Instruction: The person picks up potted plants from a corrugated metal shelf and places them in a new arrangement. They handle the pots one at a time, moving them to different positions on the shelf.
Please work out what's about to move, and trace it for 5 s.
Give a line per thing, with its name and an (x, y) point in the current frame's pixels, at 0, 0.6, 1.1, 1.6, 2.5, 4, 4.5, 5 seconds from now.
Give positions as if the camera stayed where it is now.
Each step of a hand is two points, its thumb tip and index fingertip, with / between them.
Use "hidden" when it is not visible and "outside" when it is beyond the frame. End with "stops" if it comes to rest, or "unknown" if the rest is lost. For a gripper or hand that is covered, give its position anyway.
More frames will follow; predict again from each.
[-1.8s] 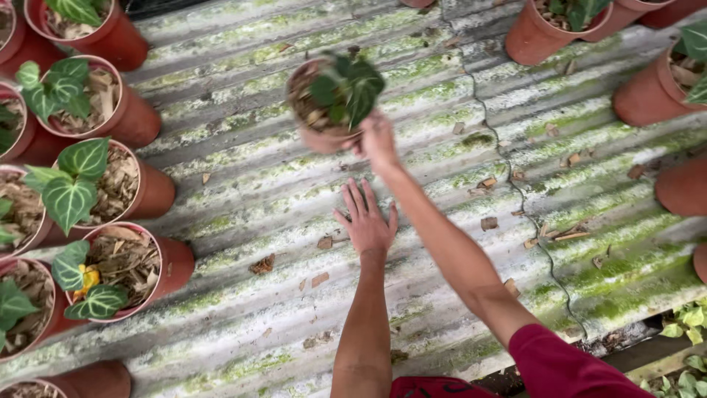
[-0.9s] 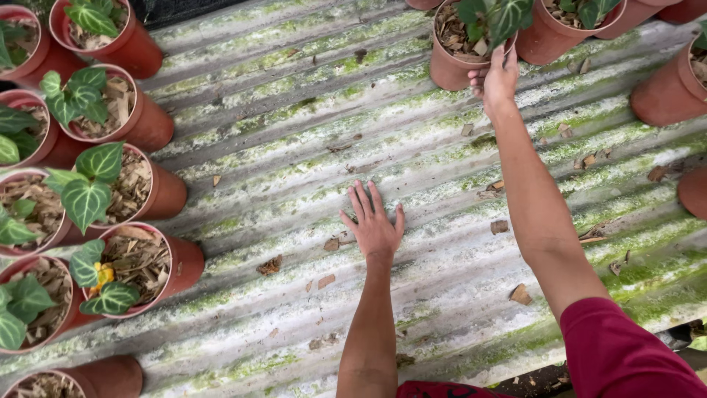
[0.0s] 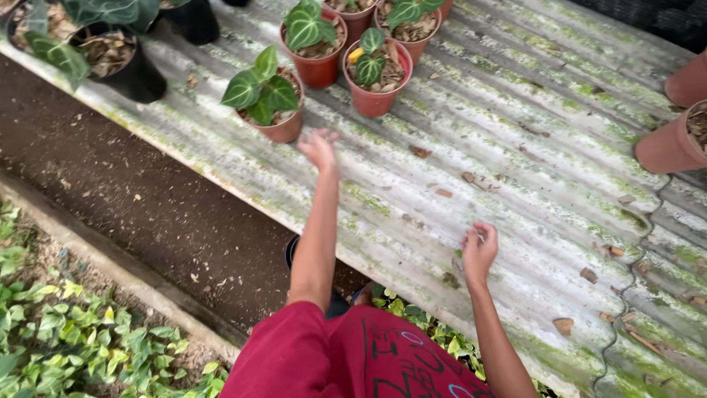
terracotta pot with pointed green leaves: (272, 105) (275, 99) (336, 199) (511, 171) (705, 216) (706, 217) outside (705, 222)
red pot with a yellow leaf: (377, 75) (377, 75) (449, 103) outside outside outside stops
left hand: (316, 128)/(307, 127) (269, 117)/(264, 117) (321, 221)/(310, 208) (487, 180)/(481, 162) (680, 221)/(674, 197) outside/(679, 212) (611, 214)/(611, 208) (563, 214)/(571, 213)
right hand: (472, 228)/(474, 223) (400, 98)/(400, 105) (473, 116)/(469, 114) outside outside outside outside outside

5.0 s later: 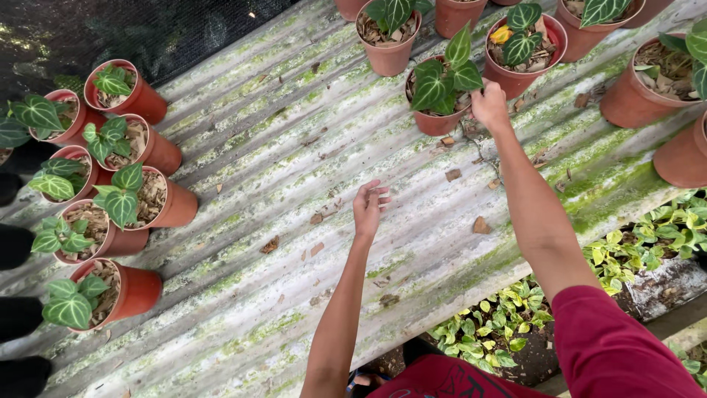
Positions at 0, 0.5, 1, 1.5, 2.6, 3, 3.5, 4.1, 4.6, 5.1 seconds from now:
red-orange pot with broad veined leaves: (106, 294) (106, 294) (106, 294) (79, 290) (429, 206) (590, 219) (602, 138) (596, 140) (604, 134) (594, 138)
terracotta pot with heart-shaped veined leaves: (151, 199) (151, 199) (151, 199) (151, 199) (151, 199) (146, 212) (237, 195) (486, 172) (506, 171) (504, 172)
left hand: (375, 191)/(378, 184) (335, 232)/(333, 220) (221, 298)/(213, 294) (92, 298)/(106, 300) (239, 233)/(241, 226) (140, 221)/(159, 221) (233, 215)/(234, 209) (457, 193)/(455, 187) (489, 193)/(484, 190) (491, 195)/(482, 201)
right hand: (472, 84)/(469, 87) (469, 113)/(459, 123) (312, 185)/(309, 186) (302, 254)/(297, 256) (468, 218)/(462, 219) (626, 250)/(617, 248) (635, 166)/(620, 159) (633, 154)/(619, 152) (631, 154)/(620, 146) (616, 151)/(610, 147)

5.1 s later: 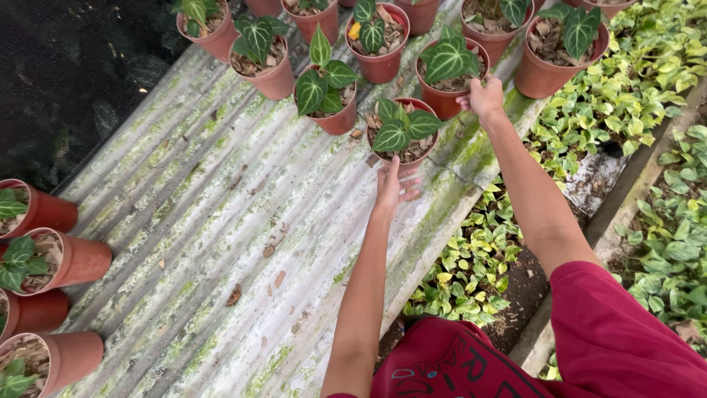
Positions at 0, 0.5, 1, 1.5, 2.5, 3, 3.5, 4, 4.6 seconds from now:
red-orange pot with broad veined leaves: (452, 75) (458, 68) (420, 89) stops
pinkish pot with small green leaves: (46, 362) (46, 362) (46, 362) (46, 362) (183, 302) (440, 218) (504, 100) (528, 92) hidden
left hand: (397, 156)/(395, 164) (352, 209)/(359, 206) (218, 314)/(205, 315) (193, 377)/(158, 393) (190, 376)/(164, 382) (200, 348)/(172, 360) (208, 343)/(173, 359) (206, 342)/(179, 352) (185, 382)/(158, 388)
right hand: (475, 79)/(471, 78) (485, 70)/(483, 67) (447, 100)/(450, 89) (164, 260)/(157, 254) (195, 295)/(191, 298) (479, 218)/(467, 217) (542, 102)/(526, 101) (566, 99)/(553, 97) (226, 212)/(221, 210)

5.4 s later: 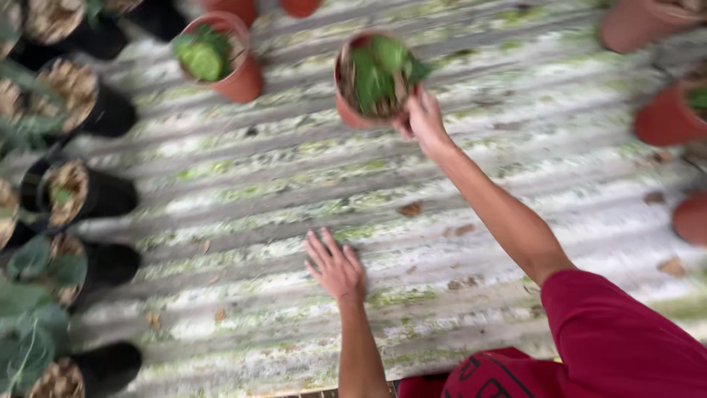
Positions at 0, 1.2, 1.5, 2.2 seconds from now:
terracotta pot with small veined leaves: (376, 80) outside outside outside
right hand: (410, 95)/(404, 99) outside outside outside

